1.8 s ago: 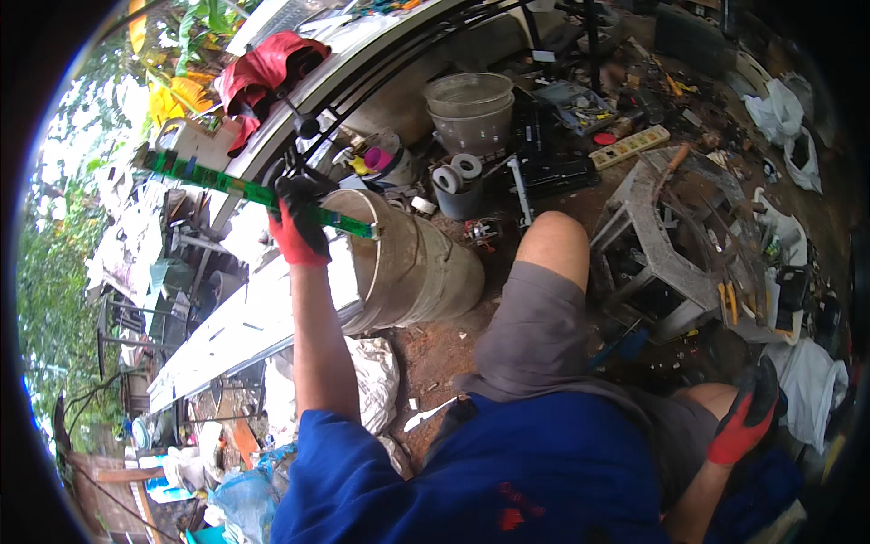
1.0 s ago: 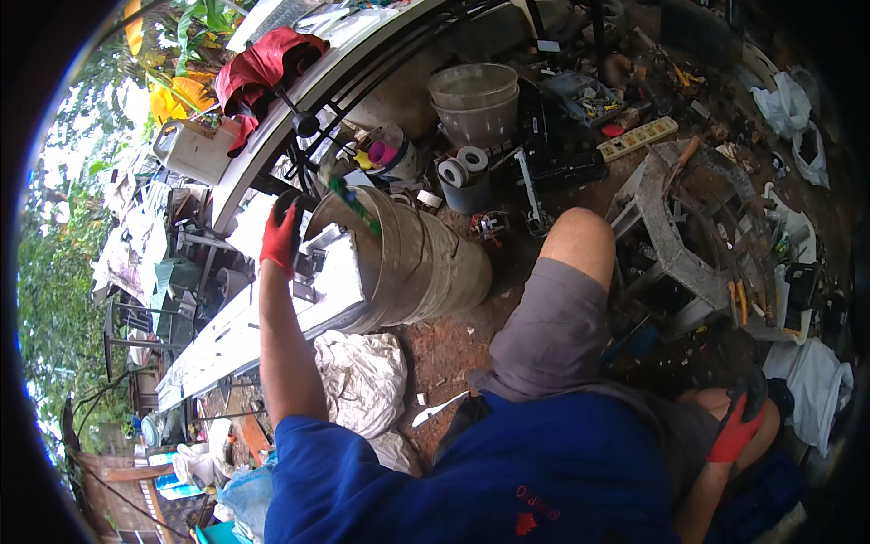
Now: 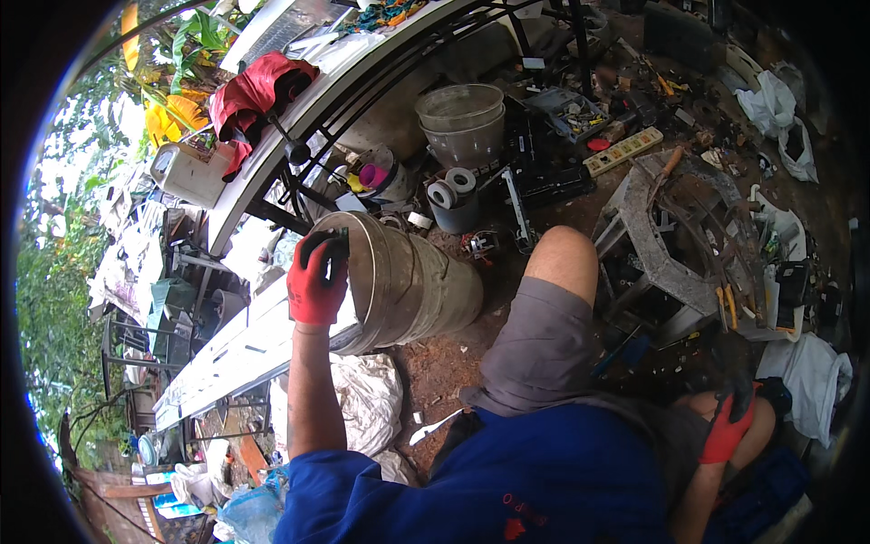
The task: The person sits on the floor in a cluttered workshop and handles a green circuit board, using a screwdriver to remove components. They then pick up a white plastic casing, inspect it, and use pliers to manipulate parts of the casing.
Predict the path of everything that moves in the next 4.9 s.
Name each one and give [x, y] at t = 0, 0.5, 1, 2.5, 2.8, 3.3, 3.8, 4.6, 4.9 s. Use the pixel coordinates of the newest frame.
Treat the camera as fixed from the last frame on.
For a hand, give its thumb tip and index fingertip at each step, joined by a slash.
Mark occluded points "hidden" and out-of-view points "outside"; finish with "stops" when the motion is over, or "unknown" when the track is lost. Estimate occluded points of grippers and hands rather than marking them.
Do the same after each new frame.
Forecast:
yellow and black screwdriver: hidden hidden hidden hidden hidden hidden hidden [694, 191] [717, 202]
left hand: [340, 254]/[338, 240] [339, 255]/[346, 228] [625, 328]/[629, 317] [638, 326]/[638, 311] [631, 320]/[631, 305] [633, 331]/[638, 313] [650, 357]/[677, 344] [699, 205]/[696, 181] [721, 216]/[722, 202]
right hand: [730, 393]/[739, 376] [728, 395]/[737, 377] [719, 326]/[720, 319] [688, 383]/[683, 371] [694, 376]/[689, 362] [676, 375]/[674, 371] [677, 350]/[683, 320] [674, 348]/[677, 340] [670, 344]/[674, 333]

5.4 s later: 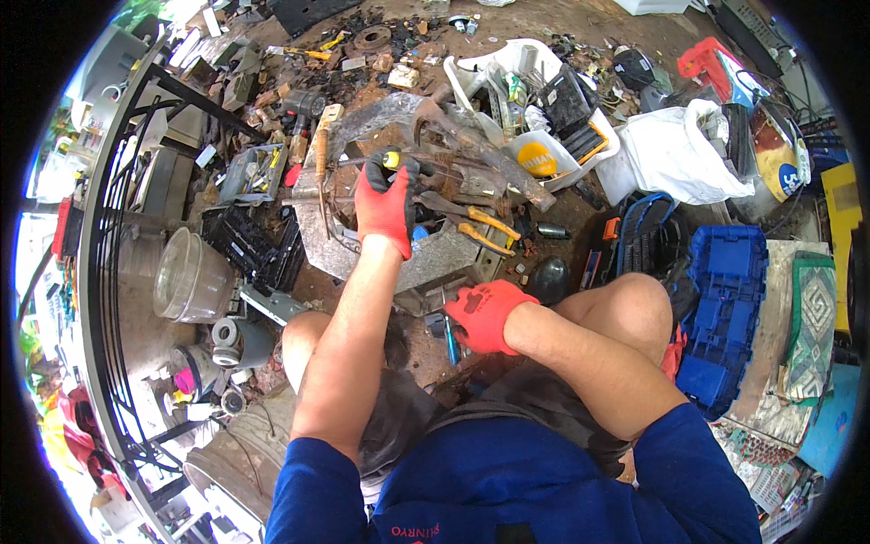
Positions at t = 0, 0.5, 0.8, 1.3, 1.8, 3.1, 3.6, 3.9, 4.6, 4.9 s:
yellow and black screwdriver: [393, 160] [392, 158] [409, 166] [404, 169] [393, 146] [432, 125] [443, 126] stops
left hand: [407, 166]/[398, 156] [411, 160]/[400, 155] [428, 170]/[409, 157] [423, 173]/[404, 158] [410, 154]/[394, 131] [434, 137]/[418, 110] [404, 153]/[382, 129] [385, 234]/[376, 214] [436, 343]/[422, 344] [438, 328]/[439, 340]
right hand: [462, 334]/[462, 316] [462, 337]/[462, 317] [463, 335]/[462, 317] [464, 337]/[463, 319] [457, 343]/[456, 322] [471, 343]/[471, 325] [483, 340]/[479, 324] [500, 326]/[496, 315] [476, 362]/[477, 354] [479, 372]/[475, 363]

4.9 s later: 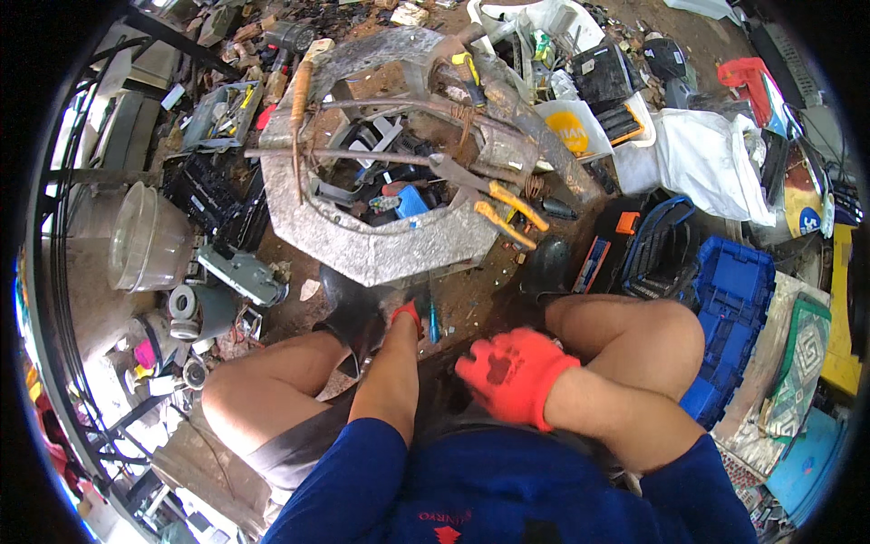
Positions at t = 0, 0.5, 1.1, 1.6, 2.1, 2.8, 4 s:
left hand: [417, 296]/[416, 308] [419, 289]/[423, 287] [440, 311]/[426, 294] [419, 265]/[413, 249] [408, 199]/[386, 182] [406, 197]/[391, 185] [413, 207]/[408, 187]
right hand: [482, 384]/[476, 371] [476, 374]/[477, 358] [483, 363]/[475, 351] [487, 371]/[479, 357] [483, 374]/[473, 361] [456, 388]/[446, 370] [514, 396]/[501, 371]

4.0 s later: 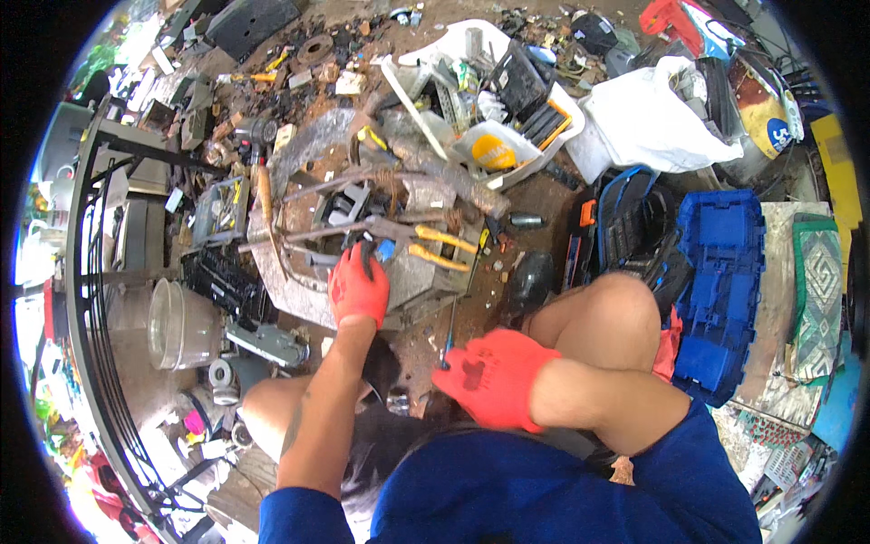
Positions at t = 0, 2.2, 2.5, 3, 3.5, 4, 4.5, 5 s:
long white plastic casing: [450, 99] [448, 100] [468, 30] [491, 92] [293, 238] [330, 244] [332, 238] [306, 267]
bundled cream cable: hidden hidden hidden hidden hidden hidden [460, 35] [375, 338]
left hand: [374, 261]/[367, 246] [383, 286]/[369, 265] [388, 276]/[374, 258] [349, 323]/[307, 293] [319, 348]/[308, 337] [342, 327]/[318, 322] [349, 325]/[316, 309] [341, 353]/[333, 308]
right hand: [466, 401]/[454, 382] [438, 93]/[449, 96] [455, 23]/[460, 17] [437, 108]/[470, 41] [418, 125]/[412, 100] [463, 128]/[454, 107] [481, 52]/[477, 52] [416, 322]/[395, 306]

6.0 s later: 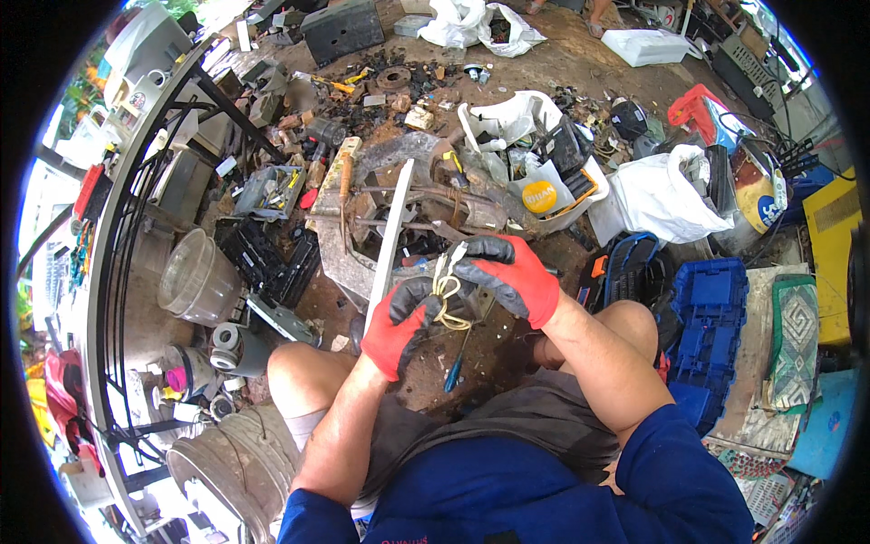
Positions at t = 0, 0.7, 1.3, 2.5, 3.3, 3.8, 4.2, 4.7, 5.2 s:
long white plastic casing: [390, 242] [390, 247] [388, 244] [376, 259] [376, 263] [380, 236] [390, 227] [384, 237] [388, 240]
bundled cream cable: [447, 288] [446, 284] [435, 289] [462, 273] [452, 263] [443, 292] [477, 207] [450, 284] [447, 214]
left hand: [434, 304]/[438, 290] [440, 310]/[440, 292] [432, 314]/[423, 291] [450, 311]/[439, 276] [435, 306]/[429, 276] [415, 328]/[407, 294] [396, 294]/[396, 272] [433, 313]/[411, 267] [357, 281]/[356, 256]
right hand: [467, 269]/[454, 261] [471, 272]/[458, 264] [463, 283]/[443, 257] [481, 260]/[474, 249] [486, 246]/[476, 236] [475, 288]/[464, 254] [526, 210]/[521, 197] [496, 260]/[485, 252] [488, 212]/[480, 196]

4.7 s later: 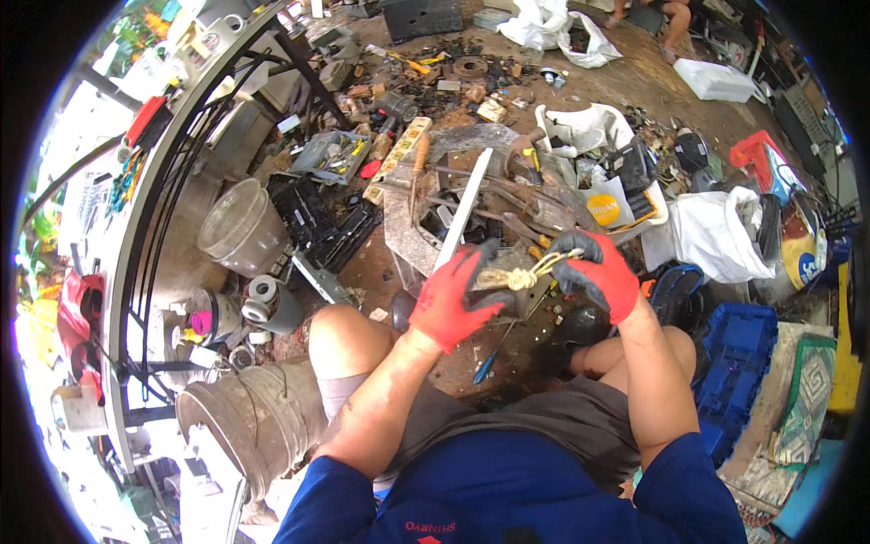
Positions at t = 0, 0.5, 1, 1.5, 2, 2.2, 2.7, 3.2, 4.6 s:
long white plastic casing: [461, 218] [462, 221] [454, 239] [461, 221] [484, 206] [511, 229] [523, 222] [538, 227] [538, 234]
bundled cream cable: [518, 276] [525, 208] hidden hidden hidden hidden hidden hidden hidden
left hand: [495, 301]/[482, 252] [424, 255]/[427, 231] [417, 268]/[411, 241] [448, 300]/[422, 273] [449, 308]/[423, 278] [463, 320]/[439, 286] [471, 321]/[457, 286] [466, 315]/[451, 277] [433, 297]/[409, 259]
right hand: [566, 261]/[556, 252] [565, 213]/[560, 197] [560, 188]/[567, 163] [541, 247]/[554, 219] [503, 253]/[503, 221] [500, 260]/[493, 237] [514, 268]/[502, 239] [525, 271]/[508, 237] [601, 221]/[581, 191]

